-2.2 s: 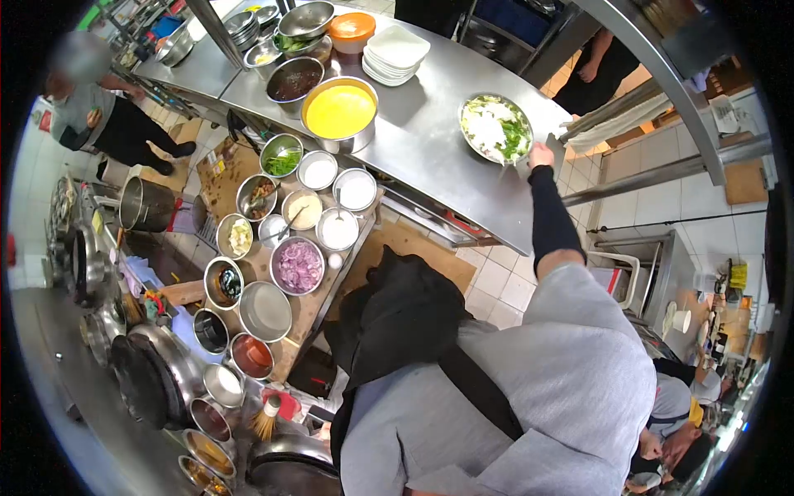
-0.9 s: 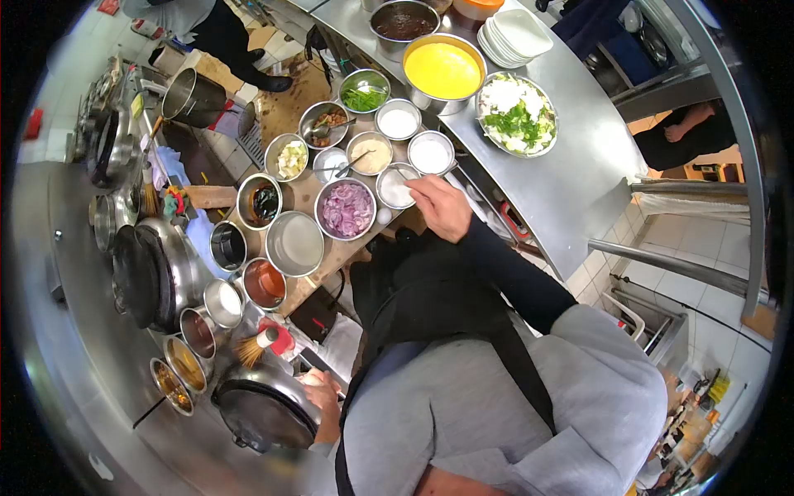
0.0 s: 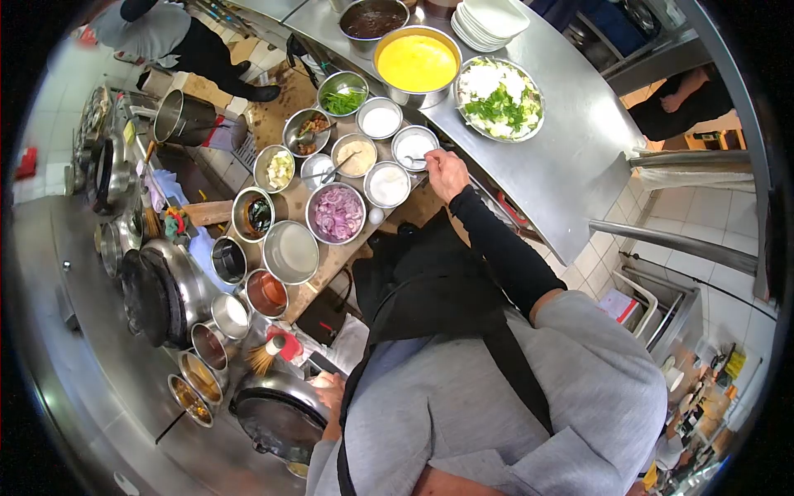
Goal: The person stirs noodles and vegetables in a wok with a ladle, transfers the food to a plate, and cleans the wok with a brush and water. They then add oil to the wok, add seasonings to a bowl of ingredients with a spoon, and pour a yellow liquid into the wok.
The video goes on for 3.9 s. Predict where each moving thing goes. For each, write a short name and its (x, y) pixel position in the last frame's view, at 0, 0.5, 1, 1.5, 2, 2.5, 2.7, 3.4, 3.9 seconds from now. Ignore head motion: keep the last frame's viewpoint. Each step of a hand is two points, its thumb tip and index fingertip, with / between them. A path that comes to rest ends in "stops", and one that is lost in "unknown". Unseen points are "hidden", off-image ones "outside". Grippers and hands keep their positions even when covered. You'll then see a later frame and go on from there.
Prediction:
small metal seasoning spoon: (422, 159) (423, 157) (428, 160) (453, 150) (496, 109) (385, 128) (389, 129) (414, 123) (435, 124)
right hand: (430, 159)/(429, 158) (436, 156)/(432, 156) (452, 157)/(444, 157) (489, 149)/(477, 146) (512, 116)/(507, 110) (389, 130)/(388, 129) (397, 124)/(393, 126) (435, 120)/(427, 119) (468, 124)/(457, 120)

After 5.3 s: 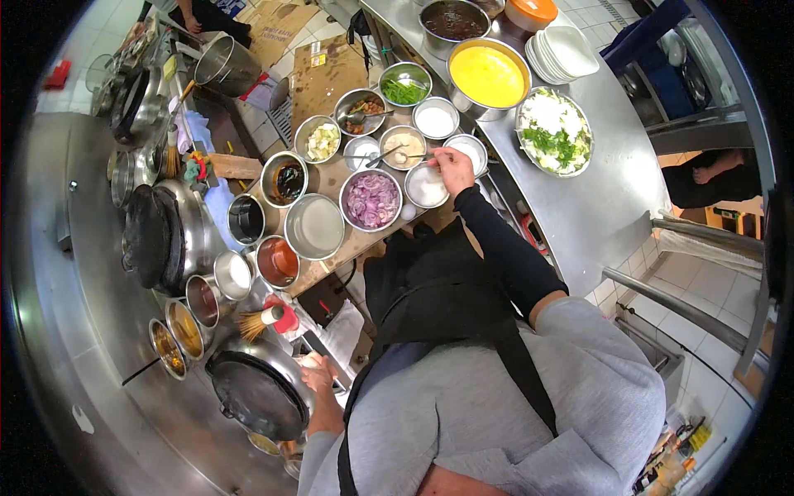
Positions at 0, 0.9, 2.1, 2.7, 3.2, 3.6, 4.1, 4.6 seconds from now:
small metal seasoning spoon: (419, 156) (590, 145) (494, 161) hidden hidden hidden hidden hidden
long steel ladle with wooden handle: hidden hidden hidden hidden (362, 425) (362, 425) (365, 422) (346, 454)
left hand: (328, 357)/(299, 366) (326, 357)/(300, 363) (324, 358)/(305, 362) (325, 355)/(311, 355) (323, 367)/(297, 379) (304, 395)/(291, 402) (406, 410)/(411, 401) (359, 461)/(363, 460)
right hand: (437, 152)/(431, 153) (610, 157)/(605, 152) (525, 167)/(515, 163) (517, 169)/(515, 166) (428, 196)/(426, 185) (390, 346)/(383, 338) (405, 287)/(406, 281) (386, 312)/(390, 313)

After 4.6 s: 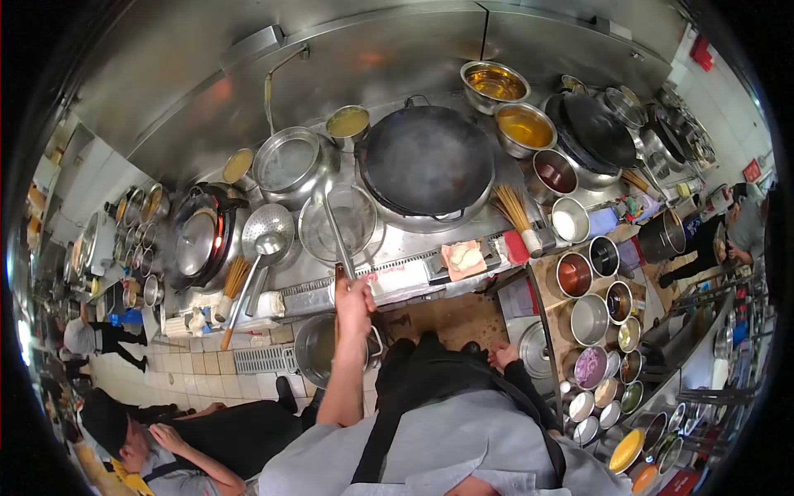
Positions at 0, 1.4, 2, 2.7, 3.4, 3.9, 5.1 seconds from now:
long steel ladle with wooden handle: (337, 238) (624, 262) (567, 191) (558, 157) (498, 193) (489, 211) (617, 478)
black wok with loop handles: (428, 160) (428, 160) (443, 192) (431, 161) stops
small white folded cloth: (465, 257) (465, 257) (465, 257) (465, 257) (471, 250) (372, 274) hidden
left hand: (365, 276)/(361, 281) (470, 238)/(456, 229) (483, 223)/(480, 216) (467, 230)/(462, 215) (479, 262)/(455, 248) (387, 279)/(359, 276) (596, 427)/(593, 423)
right hand: (492, 349)/(488, 351) (603, 284)/(599, 281) (580, 205)/(578, 207) (575, 172)/(574, 174) (502, 239)/(505, 228) (506, 265)/(511, 250) outside

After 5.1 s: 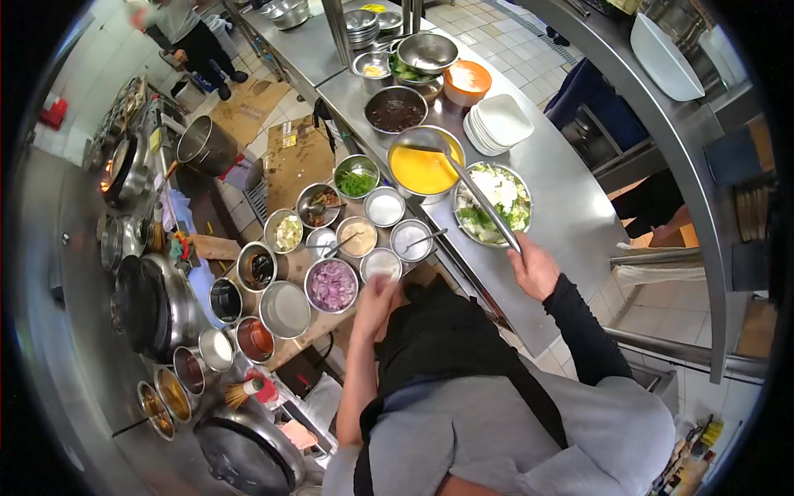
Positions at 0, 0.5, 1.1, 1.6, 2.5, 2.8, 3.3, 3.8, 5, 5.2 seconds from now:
long steel ladle with wooden handle: (473, 190) (487, 184) (497, 168) (490, 165) (487, 182) (494, 183) (482, 183) (493, 172) (505, 201) (511, 204)
left hand: (394, 281)/(392, 277) (412, 182)/(407, 184) (402, 185)/(404, 190) (374, 326)/(373, 328) (374, 367)/(375, 366) (370, 366)/(373, 369) (375, 371)/(376, 373) (378, 375)/(378, 377) (380, 367)/(382, 366) (381, 370)/(384, 370)
right hand: (512, 252)/(516, 242) (507, 210)/(513, 216) (529, 195)/(518, 204) (522, 226)/(520, 228) (522, 205)/(505, 214) (528, 201)/(512, 210) (513, 197)/(495, 208) (531, 190)/(510, 201) (535, 222)/(519, 232) (542, 223)/(525, 234)

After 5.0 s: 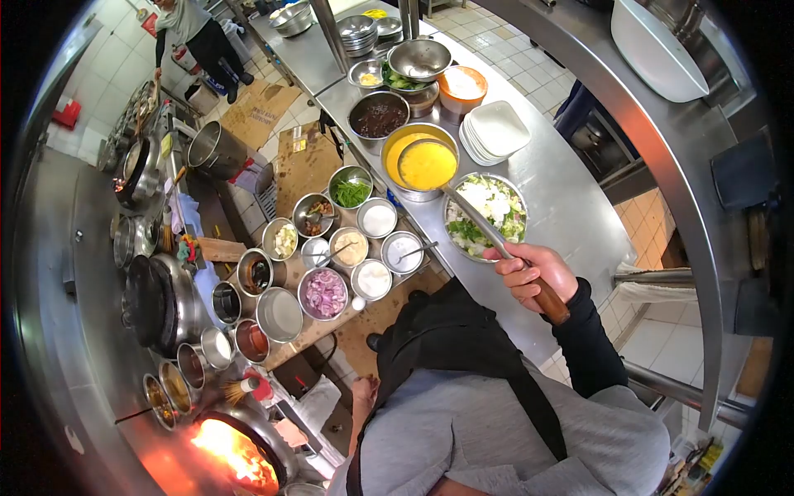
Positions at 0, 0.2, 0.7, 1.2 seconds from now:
long steel ladle with wooden handle: (479, 221) (484, 225) (534, 277) (509, 373)
left hand: (369, 375)/(371, 374) (370, 377)/(372, 377) (370, 394)/(373, 392) (362, 434)/(366, 434)
right hand: (511, 244)/(492, 255) (518, 245)/(498, 257) (571, 299)/(544, 308) (550, 377)/(521, 390)

